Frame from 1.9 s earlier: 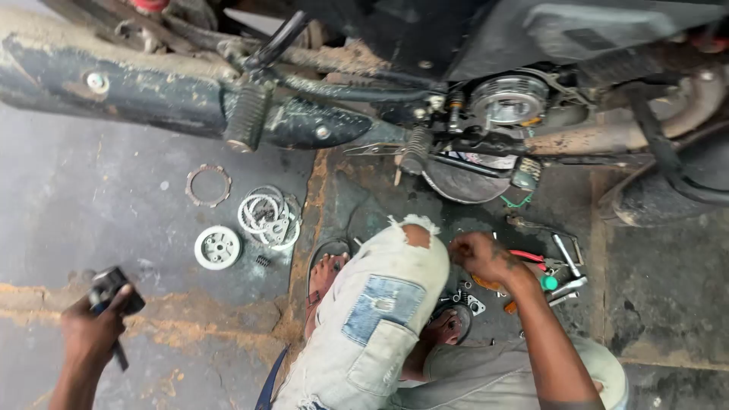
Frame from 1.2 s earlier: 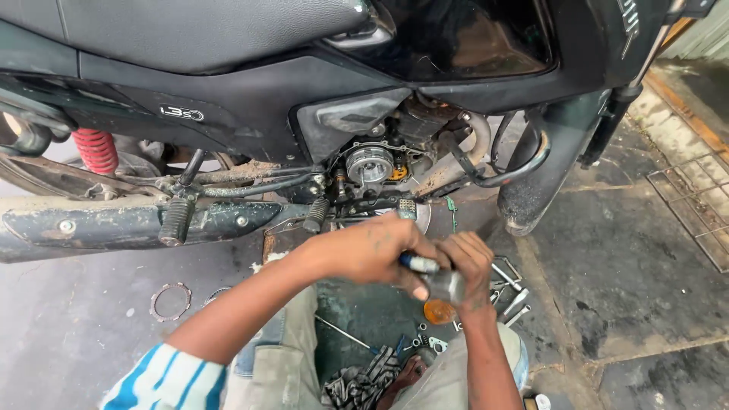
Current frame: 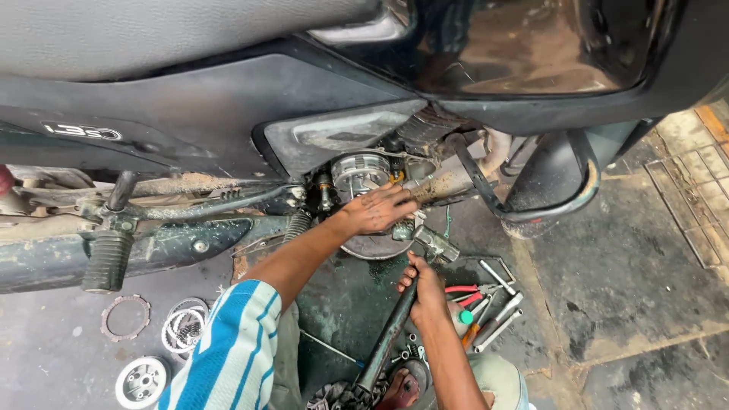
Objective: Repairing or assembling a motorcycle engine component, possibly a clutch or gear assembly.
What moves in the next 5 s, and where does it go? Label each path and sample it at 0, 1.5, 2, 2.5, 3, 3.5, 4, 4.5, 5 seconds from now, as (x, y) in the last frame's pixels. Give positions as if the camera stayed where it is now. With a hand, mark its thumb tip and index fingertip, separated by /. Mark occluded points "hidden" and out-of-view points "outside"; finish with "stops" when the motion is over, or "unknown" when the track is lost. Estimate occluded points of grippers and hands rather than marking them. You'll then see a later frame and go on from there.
steel hammer with dark metal handle: (408, 296) (423, 285) (436, 301) (431, 299) (420, 287) (430, 270) (443, 269) (430, 269) (445, 283)
blue-handled metal punch: (412, 212) (416, 210) (415, 215) (419, 204) (422, 201) (420, 203) (421, 207) (420, 199) (415, 208)
left hand: (406, 215)/(411, 205) (393, 211)/(416, 201) (395, 215)/(417, 207) (392, 207)/(423, 197) (414, 207)/(426, 192) (414, 206)/(422, 192) (404, 209)/(427, 199) (415, 205)/(423, 191) (408, 209)/(414, 193)
right hand: (414, 255)/(411, 259) (472, 254)/(440, 254) (474, 261)/(448, 266) (458, 257)/(432, 267) (442, 250)/(421, 256) (447, 240)/(430, 241) (467, 239)/(447, 241) (438, 247)/(427, 249) (470, 256)/(447, 267)

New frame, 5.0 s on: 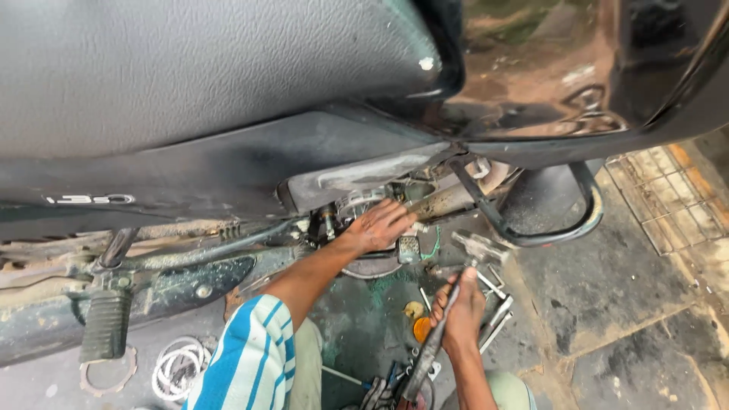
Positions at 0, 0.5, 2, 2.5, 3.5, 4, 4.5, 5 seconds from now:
steel hammer with dark metal handle: (451, 301) (454, 302) (435, 297) (420, 305) (424, 296) (506, 315) (462, 322) (436, 316)
left hand: (407, 225)/(413, 210) (397, 226)/(432, 214) (391, 226)/(417, 215) (383, 227)/(413, 215) (388, 222)/(411, 212) (390, 224)/(408, 213) (383, 227)/(402, 220) (391, 238)/(399, 223)
right hand: (474, 272)/(451, 283) (478, 272)/(454, 283) (471, 260)/(440, 271) (453, 263)/(426, 271) (451, 270)/(424, 273) (534, 312)/(501, 301) (493, 291)/(469, 297) (466, 283)/(442, 288)

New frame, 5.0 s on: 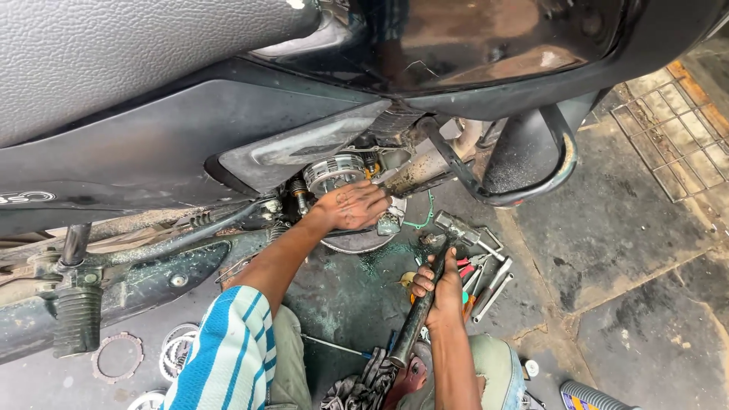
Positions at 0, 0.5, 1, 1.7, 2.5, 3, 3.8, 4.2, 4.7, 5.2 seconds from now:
steel hammer with dark metal handle: (429, 287) (422, 284) (406, 276) (399, 278) (408, 298) (421, 297) (411, 285) (409, 286) (412, 281) (425, 250)
blue-handled metal punch: (392, 208) (392, 208) (394, 200) (397, 200) (389, 223) (397, 205) (399, 211) (391, 196) (391, 190) (376, 178)
left hand: (376, 214)/(384, 199) (376, 223)/(387, 203) (378, 215)/(390, 192) (379, 216)/(390, 193) (374, 219)/(389, 210) (375, 203)/(402, 191) (380, 200)/(419, 194) (375, 192)/(402, 172) (393, 192)/(393, 177) (384, 180)/(371, 164)
right hand: (457, 250)/(433, 258) (448, 249)/(424, 256) (435, 248)/(407, 256) (429, 250)/(402, 257) (429, 260)/(408, 274) (441, 258)/(420, 272) (430, 248)/(411, 263) (422, 249)/(405, 265) (426, 250)/(410, 265) (413, 246)/(414, 256)

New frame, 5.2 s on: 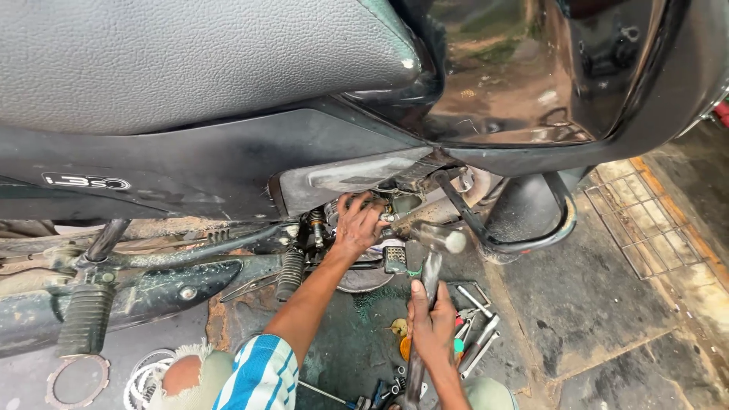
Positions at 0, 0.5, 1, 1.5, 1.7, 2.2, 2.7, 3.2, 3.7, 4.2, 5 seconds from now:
steel hammer with dark metal handle: (427, 290) (418, 283) (420, 282) (445, 291) (529, 338) (466, 301) (444, 304) (443, 299) (433, 299) (433, 296) (426, 291)
blue-handled metal punch: (385, 218) (385, 217) (387, 216) (385, 216) (385, 219) (396, 263) (402, 237) (406, 237) (408, 231) (406, 224) (401, 221)
left hand: (392, 220)/(382, 204) (391, 222)/(385, 205) (391, 221)/(385, 204) (389, 217)/(383, 203) (389, 219)/(383, 202) (391, 261)/(412, 261) (384, 239)/(407, 229) (384, 241)/(411, 230) (385, 232)/(409, 221) (392, 227)/(409, 218) (395, 228)/(398, 211)
right hand: (417, 285)/(415, 295) (408, 276)/(410, 284) (411, 274)/(412, 286) (442, 281)/(434, 280) (489, 307)/(472, 319) (476, 287)/(456, 300) (452, 284)/(434, 299) (450, 282)/(432, 298) (441, 284)/(424, 298) (437, 281)/(422, 293) (425, 274)/(414, 285)

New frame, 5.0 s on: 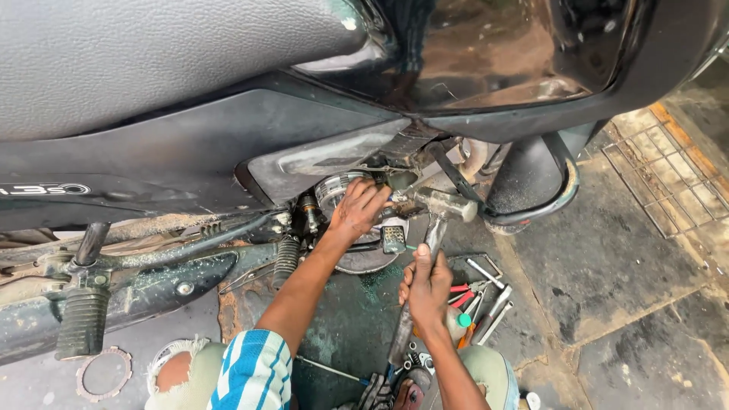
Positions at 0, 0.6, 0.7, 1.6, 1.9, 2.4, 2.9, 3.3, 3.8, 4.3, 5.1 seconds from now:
steel hammer with dark metal handle: (423, 264) (573, 315) (533, 315) (464, 287) (458, 278) (439, 273) (424, 268) (442, 269) (453, 288) (452, 291) (449, 285)
blue-handled metal punch: (394, 196) (385, 201) (391, 202) (397, 225) (399, 223) (396, 200) (399, 200) (403, 200) (398, 212) (394, 232) (401, 225)
left hand: (388, 204)/(389, 186) (384, 208)/(383, 190) (383, 205)/(382, 189) (378, 225)/(398, 215) (382, 225)/(400, 212) (369, 209)/(393, 191) (388, 210)/(395, 193) (391, 205)/(396, 190) (371, 210)/(374, 195) (376, 227)/(394, 219) (382, 224)/(400, 215)
right hand: (420, 247)/(411, 260) (519, 286)/(487, 278) (490, 303)/(472, 291) (475, 268)/(454, 281) (467, 261)/(449, 275) (450, 254)/(432, 270) (433, 248)/(418, 263) (445, 259)/(430, 264) (465, 271)/(444, 285) (464, 272)/(442, 288) (460, 266)/(441, 284)

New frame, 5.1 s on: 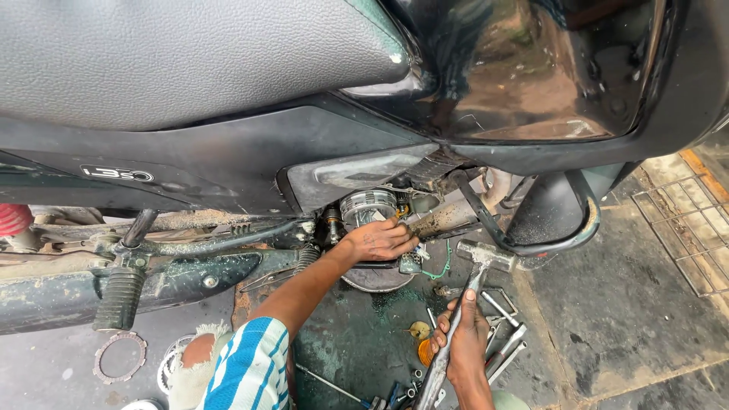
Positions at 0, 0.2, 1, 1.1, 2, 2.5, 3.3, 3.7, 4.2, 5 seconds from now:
steel hammer with dark metal handle: (460, 311) (460, 310) (451, 308) (448, 309) (470, 305) (468, 319) (450, 314) (450, 308) (435, 318) (430, 311)
blue-handled metal punch: (417, 247) (417, 245) (417, 222) (418, 225) (413, 228) (406, 260) (414, 249) (418, 248) (421, 240) (422, 240)
left hand: (398, 244)/(417, 237) (399, 243)/(417, 235) (392, 232)/(412, 213) (394, 232)/(411, 214) (403, 232)/(411, 217) (386, 249)/(409, 240) (396, 250)/(413, 238) (399, 247)/(419, 239) (397, 239)/(418, 227) (392, 242)/(419, 230)
right hand: (473, 293)/(452, 308) (472, 291)/(451, 308) (465, 293)/(443, 305) (463, 289)/(442, 301) (472, 299)/(461, 293) (477, 301)/(460, 310) (464, 294)/(443, 310) (462, 290)/(442, 305) (460, 296)/(432, 307) (457, 287)/(429, 297)

